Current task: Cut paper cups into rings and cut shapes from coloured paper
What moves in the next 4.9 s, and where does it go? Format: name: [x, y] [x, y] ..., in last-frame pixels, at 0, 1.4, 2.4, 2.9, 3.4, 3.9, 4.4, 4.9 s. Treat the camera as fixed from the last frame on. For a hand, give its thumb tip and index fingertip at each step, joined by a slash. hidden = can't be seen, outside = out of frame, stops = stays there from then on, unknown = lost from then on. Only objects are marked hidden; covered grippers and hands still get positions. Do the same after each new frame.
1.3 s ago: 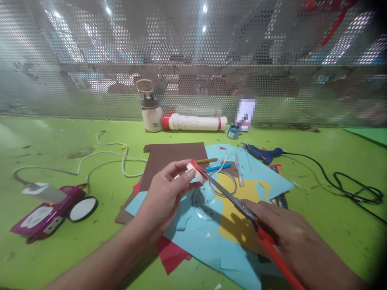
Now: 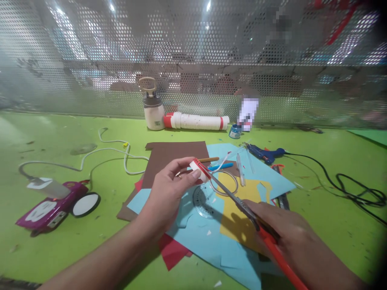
right hand: [257, 225]/[240, 218] [254, 227]/[236, 220] [260, 221]/[241, 209] [260, 223]/[242, 212] [259, 232]/[240, 217] [260, 225]/[243, 217] [258, 221]/[243, 215] [262, 221]/[244, 212]

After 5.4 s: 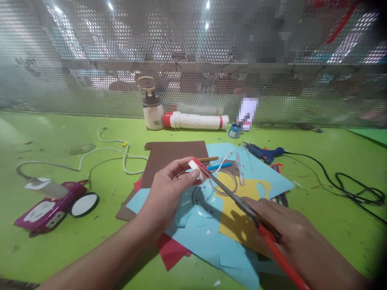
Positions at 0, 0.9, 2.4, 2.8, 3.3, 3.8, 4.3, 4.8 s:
right hand: [260, 221]/[239, 206] [261, 222]/[242, 212] [263, 220]/[241, 205] [261, 221]/[239, 206] [259, 224]/[243, 215] [258, 224]/[239, 211] [256, 226]/[240, 215] [258, 222]/[240, 211]

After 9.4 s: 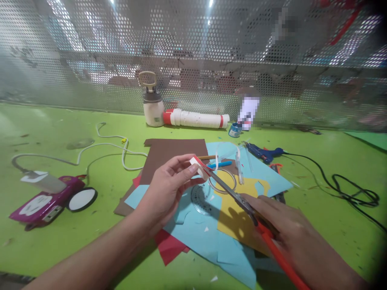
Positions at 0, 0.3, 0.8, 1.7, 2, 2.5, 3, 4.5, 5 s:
left hand: [200, 164]/[198, 159] [200, 165]/[198, 159] [198, 164]/[196, 158] [201, 165]/[198, 159] [200, 166]/[200, 161] [198, 165]/[201, 163] [197, 165]/[202, 164] [203, 167]/[197, 154] [208, 171]/[199, 155]
right hand: [259, 219]/[238, 202] [256, 219]/[238, 203] [259, 220]/[239, 202] [262, 218]/[241, 203] [259, 219]/[241, 211] [255, 222]/[238, 216] [257, 225]/[239, 221] [267, 221]/[244, 197] [269, 221]/[243, 197]

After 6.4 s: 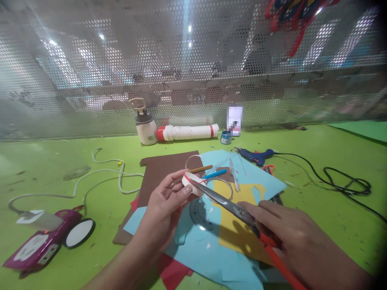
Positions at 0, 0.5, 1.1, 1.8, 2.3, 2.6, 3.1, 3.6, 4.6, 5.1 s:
left hand: [192, 184]/[190, 172] [199, 187]/[194, 174] [200, 190]/[192, 174] stops
right hand: [267, 230]/[239, 214] [265, 227]/[238, 206] [268, 229]/[241, 209] [265, 229]/[239, 208] [269, 230]/[242, 215] [264, 227]/[238, 206] [266, 229]/[240, 208] [264, 228]/[240, 205] [267, 224]/[242, 208] unknown

